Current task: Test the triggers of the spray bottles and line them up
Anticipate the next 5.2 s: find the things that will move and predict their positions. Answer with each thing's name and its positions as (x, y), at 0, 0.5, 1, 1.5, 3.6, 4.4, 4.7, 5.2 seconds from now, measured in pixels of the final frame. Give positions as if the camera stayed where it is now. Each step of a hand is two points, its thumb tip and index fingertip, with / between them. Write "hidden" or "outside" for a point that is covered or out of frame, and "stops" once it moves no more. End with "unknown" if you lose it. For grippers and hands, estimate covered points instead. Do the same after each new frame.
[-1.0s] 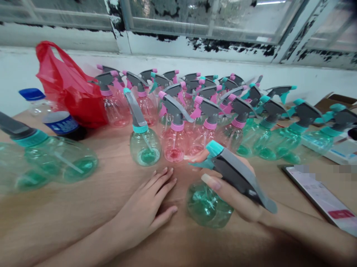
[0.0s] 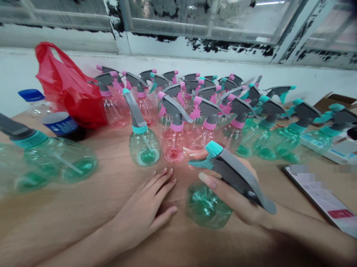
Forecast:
green spray bottle with grey and teal trigger: (213, 197) (216, 194) (212, 195) (205, 197) (104, 146) stops
green spray bottle with grey and teal trigger: (143, 141) (143, 141) (143, 141) (143, 141) (128, 182) (243, 240) (239, 229) (220, 200)
left hand: (174, 207)/(178, 180) (174, 206)/(179, 179) (174, 206)/(178, 179) (175, 219)/(179, 186) (112, 220)/(78, 174) outside/(236, 200) (205, 239)/(199, 182) (184, 218)/(185, 180)
right hand: (201, 177)/(193, 171) (204, 178)/(201, 172) (202, 179)/(198, 166) (193, 186)/(182, 161) (134, 148)/(145, 149) (226, 235)/(220, 202) (219, 192)/(225, 189) (202, 176)/(201, 168)

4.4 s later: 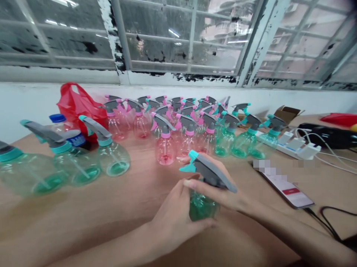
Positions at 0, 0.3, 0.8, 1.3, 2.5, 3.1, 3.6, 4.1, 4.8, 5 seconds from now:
green spray bottle with grey and teal trigger: (204, 194) (200, 187) (190, 174) hidden (192, 169) stops
left hand: (219, 226)/(208, 181) (192, 220)/(185, 175) (175, 208)/(174, 175) (174, 207)/(177, 180) stops
right hand: (189, 184)/(188, 171) (190, 170)/(194, 167) (180, 161)/(180, 156) unknown

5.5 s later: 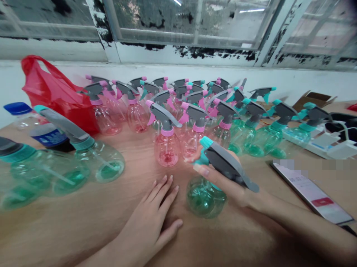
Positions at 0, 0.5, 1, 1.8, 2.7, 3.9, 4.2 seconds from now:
green spray bottle with grey and teal trigger: (209, 188) (207, 187) (207, 187) (208, 194) (178, 189) (136, 153) (134, 149)
left hand: (179, 219)/(180, 188) (179, 220)/(181, 188) (179, 220)/(180, 188) (179, 219)/(179, 188) (161, 255)/(169, 242) (153, 227)/(161, 206) (152, 226)/(161, 205)
right hand: (194, 170)/(198, 169) (196, 168)/(191, 156) (195, 168)/(191, 157) (195, 181)/(193, 175) (180, 203)/(187, 179) (132, 158)/(141, 137) (164, 154)/(170, 157)

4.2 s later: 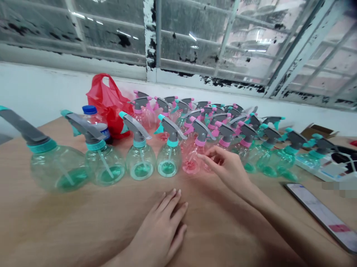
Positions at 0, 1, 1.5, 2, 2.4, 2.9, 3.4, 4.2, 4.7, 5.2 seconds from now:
pink spray bottle with grey and pink trigger: (195, 152) (217, 192) (278, 206) (263, 185) (262, 184) (263, 182) (258, 184) stops
left hand: (182, 224)/(189, 206) (210, 220)/(200, 178) unknown
right hand: (201, 157)/(204, 161) (219, 203)/(220, 180) (278, 203)/(269, 170) (253, 166)/(256, 161) (253, 166)/(269, 171) (256, 168)/(258, 159) (250, 170)/(251, 166) (249, 168)/(260, 170) (250, 167)/(262, 171) (251, 168)/(263, 172)

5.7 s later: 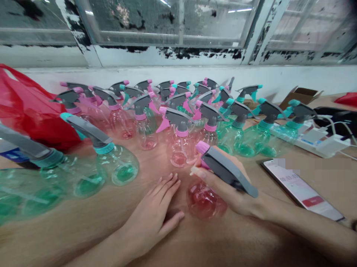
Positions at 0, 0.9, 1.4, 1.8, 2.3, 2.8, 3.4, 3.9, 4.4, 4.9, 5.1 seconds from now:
left hand: (182, 213)/(181, 184) (182, 214)/(181, 185) (182, 214)/(181, 185) (182, 213)/(182, 184) (182, 213)/(181, 184) (182, 214)/(183, 185) (182, 213)/(182, 184) (182, 213)/(182, 185) (182, 213)/(182, 187) (180, 219)/(180, 193) (173, 227)/(177, 201)
right hand: (194, 174)/(203, 175) (195, 169)/(196, 159) (198, 168)/(206, 174) (196, 168)/(196, 164) (196, 167)/(197, 164) (193, 168)/(203, 167) (194, 170)/(192, 159) (194, 170)/(192, 157) (193, 177)/(194, 161) (199, 192)/(206, 187) (206, 207)/(215, 178)

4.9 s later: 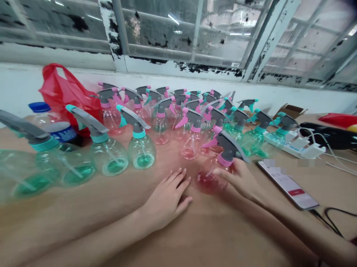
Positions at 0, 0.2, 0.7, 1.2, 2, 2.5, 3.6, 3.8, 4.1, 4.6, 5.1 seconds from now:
pink spray bottle with grey and pink trigger: (216, 172) (217, 171) (179, 160) (169, 149) (168, 141) stops
pink spray bottle with grey and pink trigger: (192, 139) (192, 139) (192, 139) (192, 139) (192, 139) (192, 139) (232, 192) (239, 187) (227, 176) (216, 159) (216, 160)
left hand: (189, 198)/(189, 179) (184, 204)/(187, 184) (181, 224)/(183, 205) (180, 225)/(182, 204) (179, 221)/(182, 202) (171, 213)/(182, 200) (234, 222)/(229, 179) (216, 216)/(216, 177) (193, 199)/(194, 175) (189, 193)/(189, 175) (189, 193)/(190, 175)
right hand: (210, 169)/(214, 169) (215, 182)/(221, 163) (177, 172)/(185, 149) (163, 158)/(174, 139) (184, 149)/(183, 147) (187, 142)/(196, 127) (239, 185)/(231, 161) (230, 166)/(232, 164) (217, 157)/(220, 155) (208, 143)/(218, 147) (210, 142)/(217, 147)

